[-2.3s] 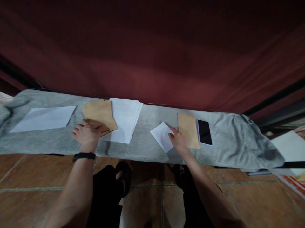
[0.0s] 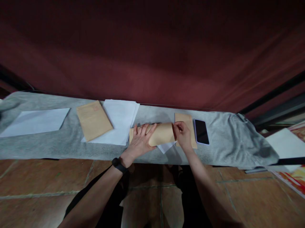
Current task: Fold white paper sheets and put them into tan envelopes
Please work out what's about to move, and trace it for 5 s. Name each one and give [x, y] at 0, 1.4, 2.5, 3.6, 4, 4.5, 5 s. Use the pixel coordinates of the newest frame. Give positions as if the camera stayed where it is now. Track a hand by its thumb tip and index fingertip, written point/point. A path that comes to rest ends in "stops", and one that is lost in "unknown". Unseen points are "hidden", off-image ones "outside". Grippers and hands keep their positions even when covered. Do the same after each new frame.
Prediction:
tan envelope: [152, 134] [135, 130] [145, 136] [145, 134] [146, 134] [154, 126] [155, 125]
folded white paper: [165, 147] [168, 128] [171, 140] [164, 132] hidden hidden hidden
left hand: [155, 147]/[155, 125] [136, 142]/[137, 120] [145, 147]/[149, 125] [146, 145]/[150, 123] [147, 146]/[150, 124] [148, 133]/[141, 117] [154, 137]/[147, 126]
right hand: [174, 127]/[173, 125] [177, 127]/[176, 128] [170, 131]/[172, 131] [163, 135]/[163, 137] [163, 135]/[165, 130] [166, 133]/[166, 131] [163, 136]/[165, 135]

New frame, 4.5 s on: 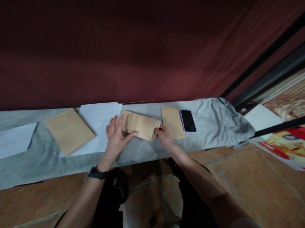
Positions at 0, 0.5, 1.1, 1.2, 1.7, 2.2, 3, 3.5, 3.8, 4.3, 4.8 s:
tan envelope: [139, 125] [140, 124] [138, 126] [139, 126] [138, 128] [138, 127] [138, 127] [138, 126] [139, 120] [148, 122] [144, 132]
left hand: [134, 133]/[123, 118] [141, 136]/[133, 126] [133, 133]/[133, 127] [137, 130]/[137, 122] [144, 120]/[143, 113] [148, 144]/[148, 133] [140, 140]/[135, 132] [135, 139]/[124, 128] [134, 133]/[135, 126] [144, 136]/[141, 130] [139, 149]/[132, 135]
right hand: [153, 130]/[153, 128] [151, 133]/[153, 132] [147, 140]/[142, 132] [146, 139]/[142, 132] [149, 137]/[144, 135] [153, 132]/[149, 133] [142, 153]/[142, 138] [141, 149]/[148, 135] [146, 139]/[146, 130] [145, 136]/[140, 142] [144, 136]/[139, 133]

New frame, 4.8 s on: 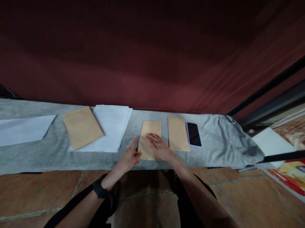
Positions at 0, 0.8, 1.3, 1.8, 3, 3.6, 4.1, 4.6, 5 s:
left hand: [143, 154]/[138, 139] [141, 155]/[145, 147] [140, 153]/[145, 146] [140, 150]/[144, 145] [158, 148]/[161, 139] [160, 166]/[165, 156] [159, 172]/[164, 159] [154, 162]/[161, 158] [152, 158]/[160, 155]
right hand: [149, 142]/[145, 139] [149, 132]/[152, 124] [146, 145]/[147, 133] [143, 162]/[143, 145] [158, 143]/[155, 152] [160, 142]/[158, 143] [162, 141]/[160, 137] [161, 140]/[160, 139] [159, 139]/[158, 141]

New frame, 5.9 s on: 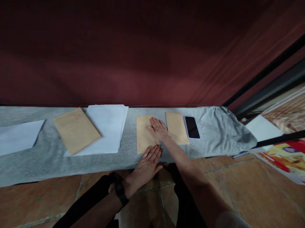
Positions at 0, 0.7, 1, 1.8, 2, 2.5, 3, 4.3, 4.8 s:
tan envelope: [147, 134] [146, 134] [146, 133] [147, 134] [147, 133] [147, 132] [147, 132] [146, 133] [140, 119]
left hand: [162, 166]/[162, 152] [160, 168]/[162, 154] [159, 169]/[162, 155] [157, 165]/[160, 153] [152, 159]/[155, 150] [145, 145]/[148, 135] [154, 131]/[154, 124] [153, 151]/[158, 146] [139, 132]/[141, 133]
right hand: [149, 128]/[150, 120] [150, 137]/[149, 127] [151, 144]/[148, 134] [149, 129]/[152, 120] [149, 134]/[151, 123] [149, 149]/[149, 136] [149, 169]/[145, 152] [159, 135]/[157, 138] [164, 127]/[161, 124]

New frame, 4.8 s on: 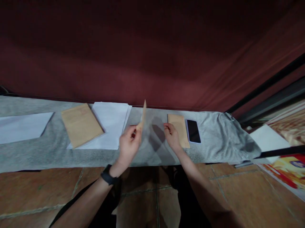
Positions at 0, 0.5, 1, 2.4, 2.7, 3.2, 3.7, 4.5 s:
tan envelope: [142, 118] [144, 128] [145, 129] [145, 130] [143, 130] [143, 130] [144, 130] [145, 128]
left hand: [140, 131]/[142, 132] [143, 142]/[140, 143] [146, 149]/[146, 142] [153, 166]/[150, 147] [154, 166]/[149, 147] [155, 165]/[150, 146] [150, 162]/[142, 145] unknown
right hand: [165, 128]/[162, 126] [149, 143]/[144, 137] [143, 155]/[140, 145] [148, 130]/[149, 122] [148, 144]/[147, 133] [148, 159]/[148, 144] [148, 158]/[150, 142] [147, 150]/[152, 137]

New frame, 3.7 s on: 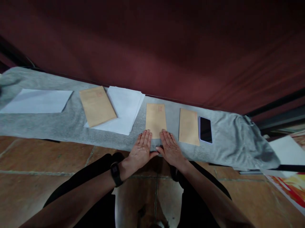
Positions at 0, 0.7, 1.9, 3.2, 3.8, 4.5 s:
tan envelope: [156, 120] [156, 119] [191, 126] stops
white paper sheet: [122, 110] [122, 110] [122, 110] [120, 111] [144, 120] [154, 125]
right hand: [156, 148]/[160, 133] [156, 140]/[162, 129] [183, 136]/[185, 137] [164, 130]/[161, 130] [160, 126]/[158, 127] [164, 131]/[163, 125]

